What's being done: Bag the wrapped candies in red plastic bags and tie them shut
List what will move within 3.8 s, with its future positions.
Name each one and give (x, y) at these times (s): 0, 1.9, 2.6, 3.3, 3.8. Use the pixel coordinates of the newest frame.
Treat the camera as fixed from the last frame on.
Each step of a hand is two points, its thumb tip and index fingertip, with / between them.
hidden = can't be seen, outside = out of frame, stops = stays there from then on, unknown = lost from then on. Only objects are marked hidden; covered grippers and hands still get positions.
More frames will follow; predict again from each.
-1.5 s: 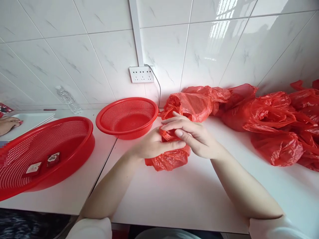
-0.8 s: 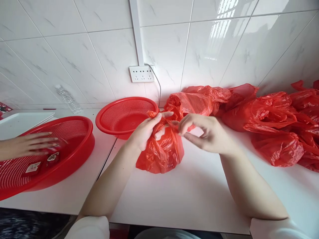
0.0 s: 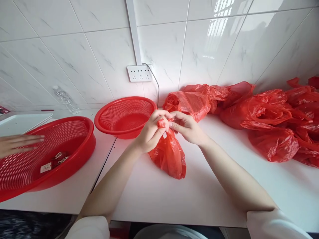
red plastic bag: (168, 153) outside hidden hidden hidden
large red colander: (44, 156) (44, 156) (17, 166) hidden outside
small red colander: (125, 118) (125, 118) (125, 118) (127, 136) (134, 118)
left hand: (167, 126)/(167, 132) (159, 154)/(161, 156) (96, 138)/(83, 136) (117, 139)/(119, 130) (135, 141)/(121, 126)
right hand: (169, 125)/(163, 119) (314, 87)/outside (145, 136)/(143, 124) (137, 125)/(140, 116) (73, 185)/(77, 171)

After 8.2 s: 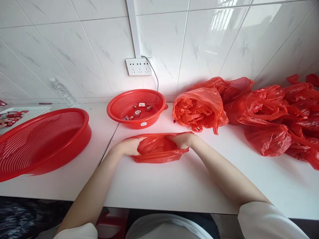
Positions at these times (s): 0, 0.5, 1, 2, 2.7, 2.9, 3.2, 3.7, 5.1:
red plastic bag: (159, 148) (153, 144) (149, 140) (154, 144) (154, 142) (155, 142) (153, 140) (148, 143) (148, 143)
large red colander: (42, 144) (42, 144) (42, 144) (42, 144) (42, 144) (42, 144) (42, 144) (42, 144) outside
small red colander: (137, 108) (137, 108) (137, 108) (158, 92) (157, 83) (156, 78) (143, 96) (127, 111) (125, 108)
batch of wrapped candies: (138, 111) (138, 111) (138, 111) (159, 117) (150, 137) stops
left hand: (146, 156)/(155, 141) (142, 153)/(149, 139) (141, 137)/(145, 135) (140, 149)/(145, 138) (143, 148)/(150, 137) (143, 147)/(149, 139) (140, 142)/(141, 139) (131, 141)/(124, 144) (129, 131)/(122, 117)

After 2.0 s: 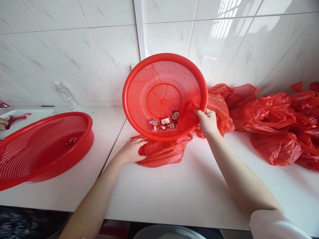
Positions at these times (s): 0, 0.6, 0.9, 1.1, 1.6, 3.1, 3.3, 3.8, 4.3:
red plastic bag: (162, 151) (164, 150) (164, 151) (162, 148) (156, 151) stops
large red colander: (44, 149) (44, 149) (44, 149) (44, 149) (44, 149) outside (5, 194) (38, 153) (38, 153)
small red colander: (164, 97) (165, 89) (165, 84) (150, 102) (132, 115) (130, 112) stops
batch of wrapped candies: (165, 122) (156, 143) stops
left hand: (145, 155)/(150, 144) (149, 154)/(155, 143) (148, 153)/(155, 145) (145, 148)/(145, 145) (135, 147)/(128, 150) (133, 136)/(127, 122) (137, 137)/(131, 122) (133, 135)/(132, 130) (133, 151)/(128, 146)

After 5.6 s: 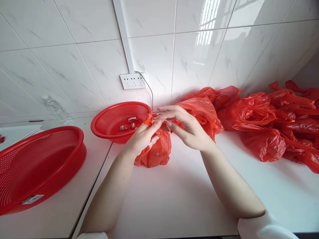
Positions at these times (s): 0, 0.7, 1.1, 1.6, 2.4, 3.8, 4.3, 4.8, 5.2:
red plastic bag: (157, 146) (157, 162) (158, 156) (157, 150) (167, 154) hidden hidden hidden hidden
red plastic bag: hidden hidden hidden hidden hidden hidden hidden (185, 125) (199, 117)
red bag stuffed with spare bags: (199, 116) (199, 116) (199, 116) (199, 116) (199, 116) hidden (179, 125) (177, 117) (178, 111)
left hand: (164, 123)/(165, 131) (162, 132)/(167, 134) (151, 127)/(158, 130) (143, 137)/(147, 138) (143, 145)/(142, 136) (144, 144)/(143, 139) (175, 142)/(178, 125) (173, 133)/(173, 127) (175, 134)/(173, 126)
right hand: (167, 129)/(158, 125) (171, 150)/(170, 151) (162, 129)/(152, 122) (182, 122)/(175, 122) (166, 152)/(165, 143) unknown

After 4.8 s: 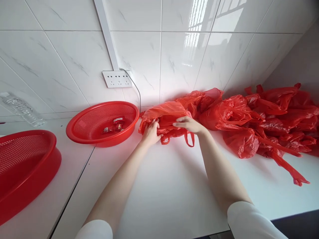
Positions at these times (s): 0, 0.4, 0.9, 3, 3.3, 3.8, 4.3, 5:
red plastic bag: (172, 127) (185, 119) (182, 150) (147, 165) (146, 157) (149, 159) (137, 164) (140, 165)
small red colander: (103, 123) (103, 123) (103, 123) (103, 123) (103, 123) (103, 123) (103, 123) (110, 123)
red bag stuffed with spare bags: (164, 119) (166, 113) (165, 110) (168, 113) stops
left hand: (161, 135)/(161, 129) (163, 136)/(161, 128) (157, 121)/(159, 121) (139, 159)/(141, 155) (121, 166)/(132, 151) (129, 173)/(140, 170) (128, 150)/(126, 156) (122, 142)/(124, 143)
right hand: (174, 125)/(182, 128) (211, 107)/(211, 116) (195, 110)/(184, 105) (150, 161)/(148, 163) (170, 159)/(165, 154) (167, 159)/(154, 148) (160, 163)/(145, 153) (149, 134)/(147, 134)

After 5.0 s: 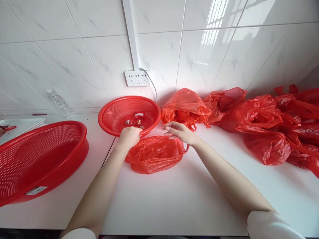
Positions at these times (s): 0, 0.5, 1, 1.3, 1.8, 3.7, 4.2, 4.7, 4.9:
large red colander: (40, 161) (40, 161) (40, 161) (40, 161) (40, 161) outside outside outside outside
small red colander: (130, 116) (150, 106) (155, 100) (153, 100) (141, 108) hidden (92, 131) stops
batch of wrapped candies: (135, 121) (156, 119) (164, 121) (163, 121) (155, 147) stops
left hand: (139, 134)/(140, 135) (143, 140)/(153, 137) (136, 145)/(127, 154) (141, 147)/(135, 143) (136, 141)/(135, 142) unknown
right hand: (166, 128)/(164, 128) (173, 126)/(172, 123) (186, 120)/(184, 116) (186, 119)/(185, 117) (188, 122)/(186, 116) (119, 162)/(111, 165) (72, 186)/(71, 192) (57, 189)/(55, 185) (46, 201)/(48, 203)

